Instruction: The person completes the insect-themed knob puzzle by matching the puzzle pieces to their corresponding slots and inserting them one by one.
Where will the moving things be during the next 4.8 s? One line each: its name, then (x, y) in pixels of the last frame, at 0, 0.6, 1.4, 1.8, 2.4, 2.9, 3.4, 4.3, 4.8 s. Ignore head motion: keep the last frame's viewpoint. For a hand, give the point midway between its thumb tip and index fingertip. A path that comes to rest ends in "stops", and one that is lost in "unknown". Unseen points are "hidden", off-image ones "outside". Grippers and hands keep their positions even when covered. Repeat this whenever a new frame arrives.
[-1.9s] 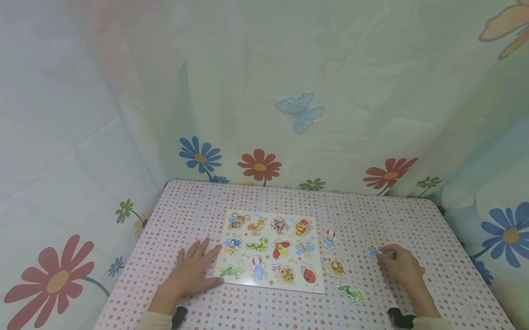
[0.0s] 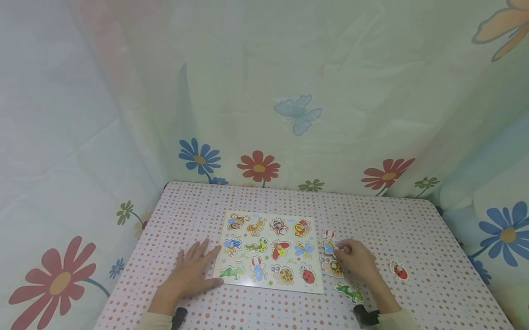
blue dragonfly puzzle piece: (332, 248) (313, 248) (303, 248) stops
right hand: (349, 249) (328, 248) (318, 249) (317, 250) (321, 247) (334, 247) (353, 254) (361, 287) (359, 291)

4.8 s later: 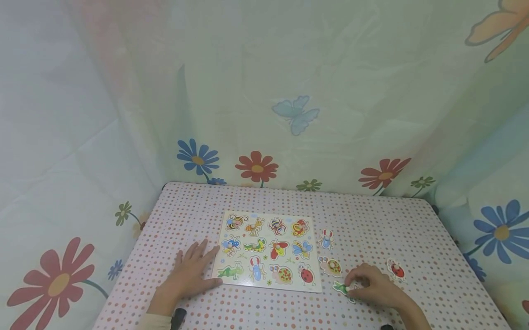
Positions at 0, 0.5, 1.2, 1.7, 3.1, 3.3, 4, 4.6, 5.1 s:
green grasshopper puzzle piece: (345, 291) (345, 290) (336, 280) (315, 267) (234, 263) (229, 265) (226, 271) stops
right hand: (357, 290) (357, 290) (348, 279) (328, 268) (250, 263) (245, 265) (239, 272) stops

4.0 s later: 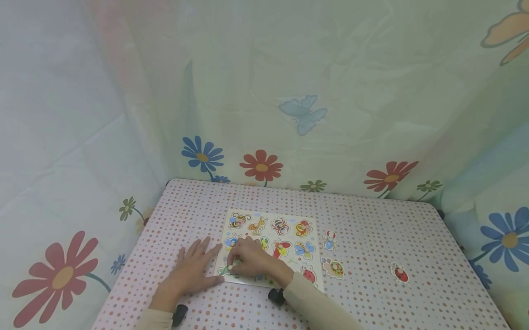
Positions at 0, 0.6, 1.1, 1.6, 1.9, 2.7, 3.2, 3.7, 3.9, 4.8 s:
right hand: (241, 271) (243, 272) (242, 271) (254, 262) (266, 256) (313, 242) (341, 235) (342, 237) stops

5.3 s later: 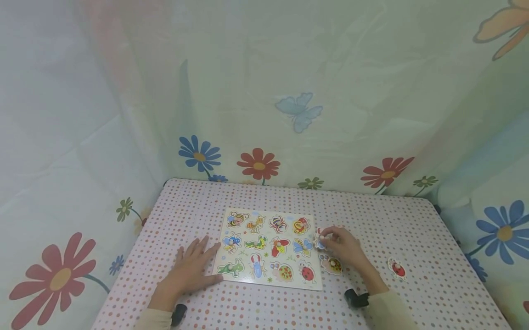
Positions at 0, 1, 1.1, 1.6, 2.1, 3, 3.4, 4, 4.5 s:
blue and red stag beetle puzzle piece: (320, 239) (279, 250) (276, 252) (259, 263) stops
right hand: (333, 238) (291, 252) (287, 254) (271, 263) (267, 266) (267, 266) (277, 255) (311, 250) (341, 252)

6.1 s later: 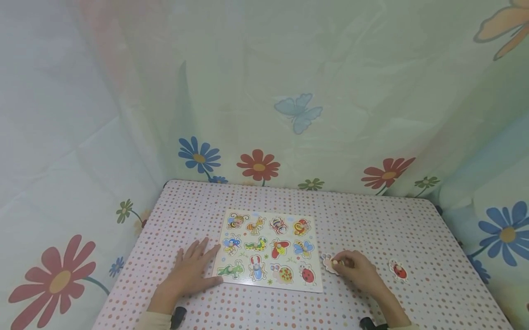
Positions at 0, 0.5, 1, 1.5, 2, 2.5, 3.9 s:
yellow spotted snail puzzle piece: (332, 264) (320, 265) (298, 268) (283, 272) stops
right hand: (344, 263) (333, 264) (311, 269) (296, 272) (292, 273) (292, 274) (381, 244)

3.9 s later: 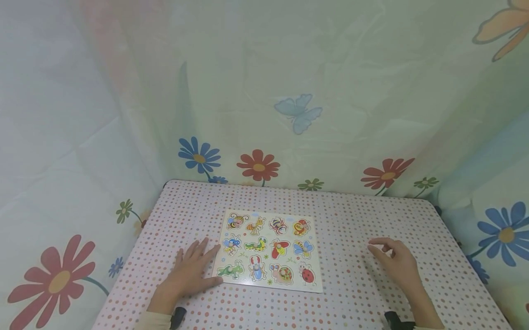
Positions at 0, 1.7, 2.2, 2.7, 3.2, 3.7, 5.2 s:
red ladybug puzzle piece: hidden (397, 270) (390, 267) (362, 261) (332, 262) (317, 263) hidden
right hand: (381, 244) (411, 269) (404, 265) (375, 258) (344, 262) (329, 265) unknown

